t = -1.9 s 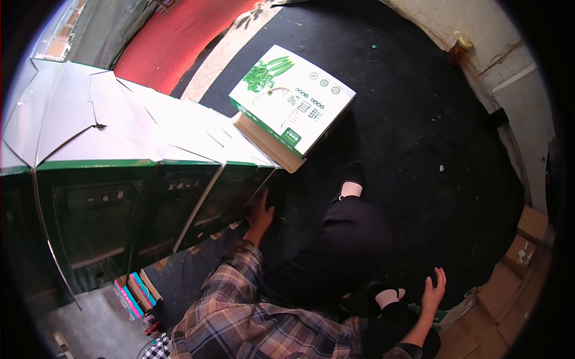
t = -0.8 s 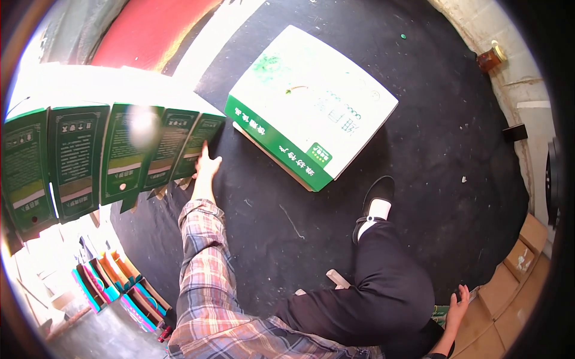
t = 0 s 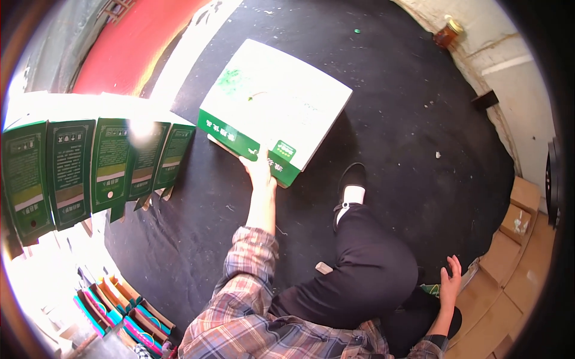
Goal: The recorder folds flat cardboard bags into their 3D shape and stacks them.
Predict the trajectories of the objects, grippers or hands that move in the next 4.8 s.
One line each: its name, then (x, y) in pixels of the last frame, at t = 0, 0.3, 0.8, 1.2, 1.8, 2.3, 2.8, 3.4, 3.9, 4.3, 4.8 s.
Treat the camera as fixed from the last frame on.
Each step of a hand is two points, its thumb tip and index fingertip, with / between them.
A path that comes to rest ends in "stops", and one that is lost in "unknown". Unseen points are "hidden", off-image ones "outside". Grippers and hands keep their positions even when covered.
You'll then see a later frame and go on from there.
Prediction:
green and white radish gift box: (273, 109) (274, 110) (263, 144) (231, 187) (220, 188) (264, 293) stops
green and white radish gift box: hidden hidden hidden hidden outside outside outside hidden hidden (510, 245) (457, 271)
left hand: (265, 146)/(242, 152) (268, 140)/(261, 138) (240, 193)/(244, 185) (214, 235)/(218, 229) (196, 194)/(197, 194) (460, 220)/(469, 205) (425, 215)/(430, 212) (426, 216)/(430, 216) (463, 229)/(461, 214) (419, 128)/(426, 113) (439, 209)/(438, 207)
right hand: (445, 271)/(449, 259) (446, 285)/(452, 272) (451, 283)/(456, 272) (453, 290)/(459, 278) (440, 343)/(443, 341) outside outside outside unknown

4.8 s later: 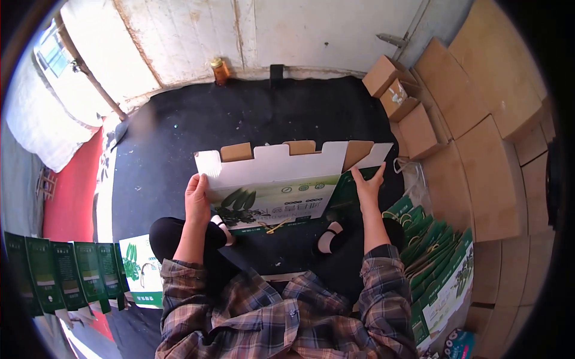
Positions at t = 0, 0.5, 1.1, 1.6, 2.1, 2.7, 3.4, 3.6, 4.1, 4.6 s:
green and white radish gift box: (287, 187) (294, 185) (283, 184) (286, 187) (287, 187) (282, 185) (282, 191) (281, 190) (282, 191) (282, 212)
left hand: (202, 176)/(206, 176) (216, 193)/(219, 189) (219, 192)/(219, 190) (231, 190)/(218, 167) (235, 187)/(241, 164) (241, 197)/(251, 187) (229, 182)/(220, 164) (242, 183)/(229, 161) (251, 194)/(243, 165) (217, 174)/(218, 177)
right hand: (352, 168)/(385, 163) (363, 171)/(384, 164) (353, 191)/(351, 165) (348, 185)/(355, 156) (336, 176)/(345, 153) (327, 160)/(338, 148) (336, 169)/(329, 165) (331, 192)/(336, 171) (318, 191)/(330, 167) (351, 172)/(345, 182)

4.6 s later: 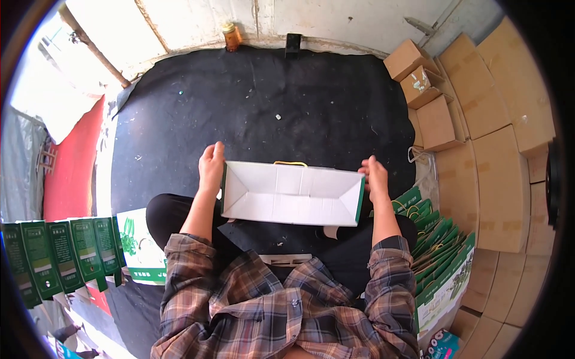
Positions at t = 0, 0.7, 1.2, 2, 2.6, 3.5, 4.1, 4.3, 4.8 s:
green and white radish gift box: (292, 193) (294, 164) (292, 172) (291, 178) (291, 175) (291, 176) (272, 163) (232, 126) (106, 179)
left hand: (224, 146)/(224, 148) (222, 162)/(232, 167) (224, 160)/(232, 168) (254, 199)/(239, 163) (248, 175)/(240, 162) (260, 196)/(265, 171) (266, 184)/(269, 160) (251, 157)/(226, 133) (110, 216)/(115, 213)
right hand: (368, 156)/(360, 165) (353, 175)/(348, 175) (351, 181)/(345, 182) (348, 181)/(347, 173) (339, 177)/(346, 168) (331, 201)/(327, 175) (345, 176)/(351, 148) (377, 162)/(382, 141) (399, 164)/(400, 153)

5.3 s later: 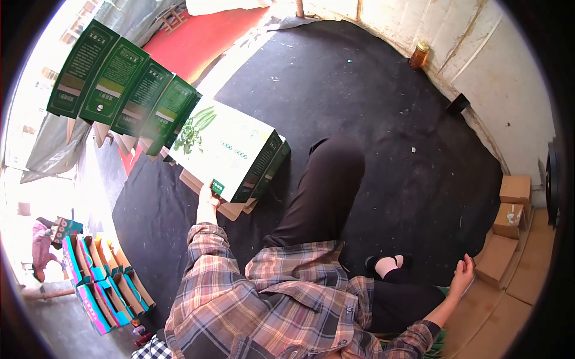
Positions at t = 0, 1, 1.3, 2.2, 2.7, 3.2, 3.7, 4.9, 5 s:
green and white radish gift box: (270, 171) (270, 171) (266, 151) hidden hidden hidden hidden hidden hidden
green and white radish gift box: (226, 154) (214, 147) (213, 137) (239, 154) stops
green and white radish gift box: hidden hidden hidden outside outside outside outside (461, 181) (455, 186)
left hand: (209, 176)/(218, 177) (286, 193)/(283, 175) (300, 158)/(305, 148) (266, 121)/(271, 115) (371, 91)/(376, 87) (379, 163)/(384, 162) (380, 169)/(386, 168) (367, 89)/(374, 90) (369, 101)/(378, 103)
right hand: (461, 261)/(466, 254) (460, 261)/(465, 254) (462, 265)/(466, 259) (416, 319)/(419, 317) outside outside outside (485, 258)/(498, 252) (479, 249)/(491, 247)

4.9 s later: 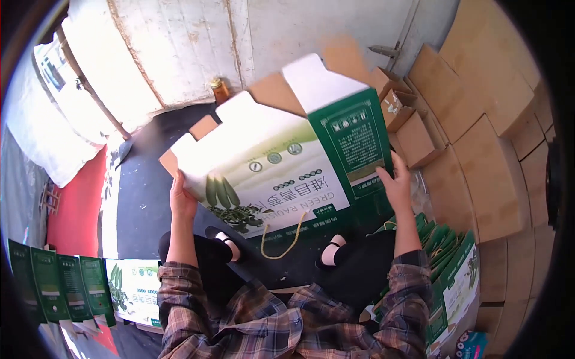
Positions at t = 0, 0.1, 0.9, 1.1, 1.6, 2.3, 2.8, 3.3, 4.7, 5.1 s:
green and white radish gift box: (279, 162) (283, 167) (298, 209) (304, 209) (291, 198) (283, 208) (284, 217) stops
left hand: (177, 172)/(185, 166) (185, 179)/(194, 172) (236, 221)/(237, 213) (246, 231)/(249, 223) (211, 214)/(214, 211) (206, 201)/(205, 173) (233, 224)/(245, 217) (224, 222)/(225, 212) (264, 244)/(262, 224) (262, 242)/(259, 222)
right hand: (379, 169)/(386, 151) (373, 168)/(382, 154) (350, 192)/(369, 177) (344, 189)/(375, 170) (358, 201)/(367, 172) (351, 225)/(353, 198) (352, 226)/(356, 200) (334, 225)/(330, 216) (315, 241)/(315, 221) (317, 239)/(320, 218)

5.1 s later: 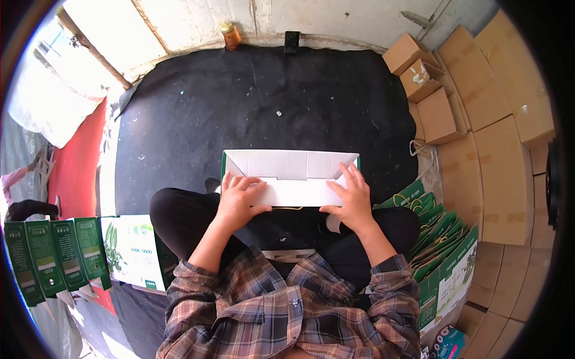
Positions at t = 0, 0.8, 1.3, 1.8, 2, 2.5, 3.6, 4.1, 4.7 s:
green and white radish gift box: (290, 179) (295, 145) (285, 165) (290, 167) stops
left hand: (264, 203)/(263, 180) (208, 151)/(214, 147) (221, 167)/(228, 168) (242, 175)/(230, 153) (246, 183)/(233, 149) (253, 188)/(242, 156) (257, 194)/(263, 165) (261, 193)/(266, 165) (270, 189)/(278, 165)
right hand: (326, 206)/(331, 183) (373, 155)/(364, 157) (346, 177)/(341, 172) (354, 172)/(353, 174) (349, 188)/(356, 174) (341, 167)/(343, 162) (329, 195)/(328, 171) stops

